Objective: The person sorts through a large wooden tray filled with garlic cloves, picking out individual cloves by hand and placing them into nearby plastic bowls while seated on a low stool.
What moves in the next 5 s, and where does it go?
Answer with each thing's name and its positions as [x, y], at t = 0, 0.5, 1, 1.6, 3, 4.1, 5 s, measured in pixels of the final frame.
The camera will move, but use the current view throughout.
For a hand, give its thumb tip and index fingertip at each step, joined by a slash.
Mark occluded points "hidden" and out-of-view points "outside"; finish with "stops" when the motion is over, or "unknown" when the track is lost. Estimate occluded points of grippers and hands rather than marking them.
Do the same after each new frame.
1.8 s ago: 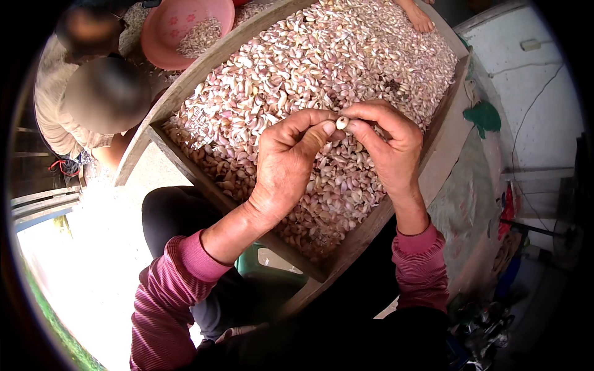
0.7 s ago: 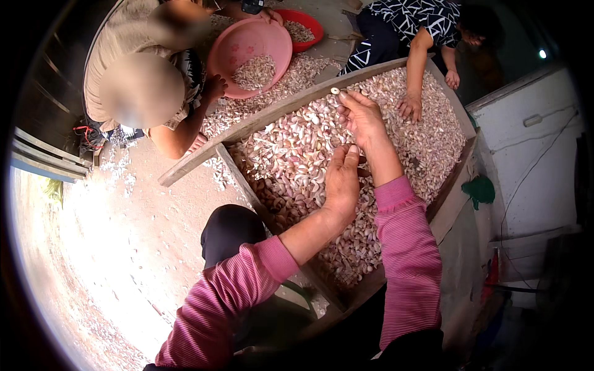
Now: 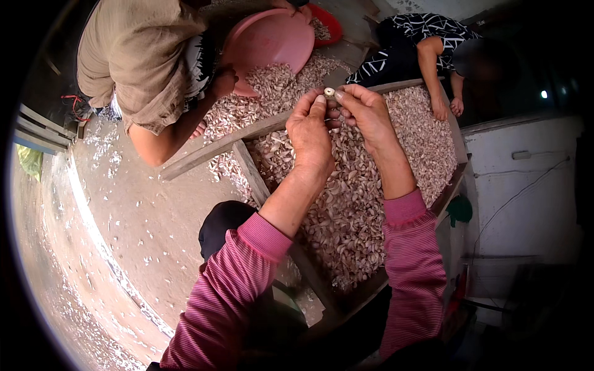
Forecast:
slender garlic clove: hidden hidden hidden hidden hidden [387, 188] [393, 218]
left hand: [321, 96]/[324, 88] [330, 96]/[333, 91] [321, 99]/[327, 93] [329, 104]/[334, 98] [328, 313]/[331, 307] [339, 325]/[330, 314] [389, 220]/[392, 219]
right hand: [338, 92]/[334, 94] [345, 99]/[340, 92] [333, 101]/[332, 96] [345, 98]/[341, 101] [337, 238]/[338, 229] [387, 191]/[382, 186] [394, 222]/[398, 214]

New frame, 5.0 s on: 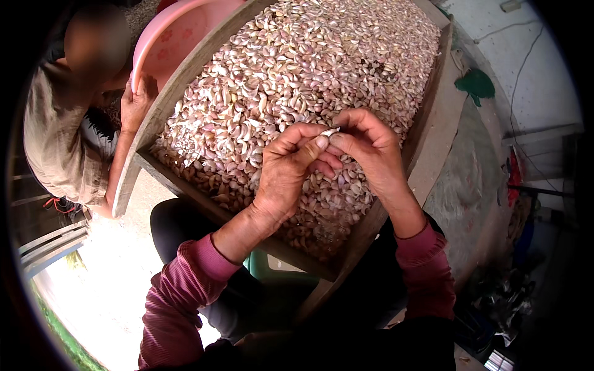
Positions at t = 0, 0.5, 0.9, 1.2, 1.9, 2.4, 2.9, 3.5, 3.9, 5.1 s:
slender garlic clove: [329, 133] [326, 139] [323, 141] [313, 129] [314, 156] [313, 146] hidden hidden hidden hidden
left hand: [321, 138]/[328, 135] [322, 146]/[326, 144] [316, 140]/[320, 146] [302, 128]/[311, 138] [281, 121]/[286, 129] [301, 146]/[306, 142] [357, 217]/[363, 212] [354, 246]/[363, 237] [367, 248]/[376, 235] [358, 254]/[360, 248]
right hand: [334, 137]/[335, 124] [329, 142]/[329, 132] [320, 146]/[323, 141] [312, 138]/[311, 124] [323, 153]/[314, 147] [320, 145]/[312, 137] [365, 99]/[360, 97] [244, 79]/[240, 58] [334, 38]/[338, 25] [312, 64]/[309, 57]

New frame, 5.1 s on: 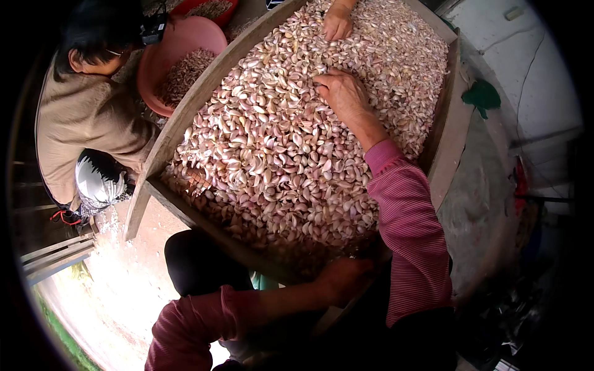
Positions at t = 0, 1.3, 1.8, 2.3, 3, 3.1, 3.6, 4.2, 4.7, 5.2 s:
pinkish-white garlic clove: hidden hidden hidden [359, 124] [348, 128] [361, 116] [360, 134] [342, 160] [341, 177] [340, 190]
left hand: [367, 280]/[370, 273] [368, 280]/[373, 273] [366, 288]/[367, 283] [366, 282]/[367, 278] [363, 277]/[367, 272] [364, 277]/[367, 272] [374, 244]/[374, 235] [339, 172]/[348, 177] [335, 177]/[330, 188] [336, 192]/[330, 195]
right hand: [321, 89]/[317, 81] [278, 187]/[270, 161] [349, 133]/[346, 125] [357, 123]/[357, 114] [352, 126]/[345, 120] [362, 118]/[359, 116] [362, 136]/[359, 129] [355, 161]/[350, 143] [345, 187]/[346, 171] [346, 200]/[350, 191]

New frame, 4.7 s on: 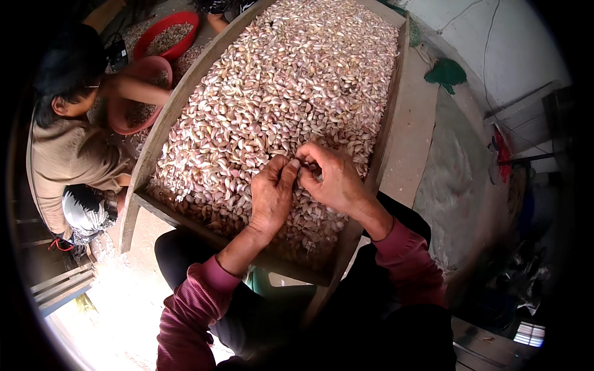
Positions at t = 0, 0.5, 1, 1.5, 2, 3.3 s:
pinkish-white garlic clove: [299, 162] [301, 175] [303, 168] hidden hidden hidden
left hand: [294, 164]/[292, 174] [298, 178]/[294, 181] [302, 178]/[301, 187] [292, 160]/[287, 155] [283, 161]/[279, 146] [284, 190]/[269, 155]
right hand: [304, 170]/[302, 156] [308, 183]/[310, 173] [315, 173]/[307, 169] [300, 143]/[289, 141] [234, 44]/[248, 34] [407, 130]/[408, 129]

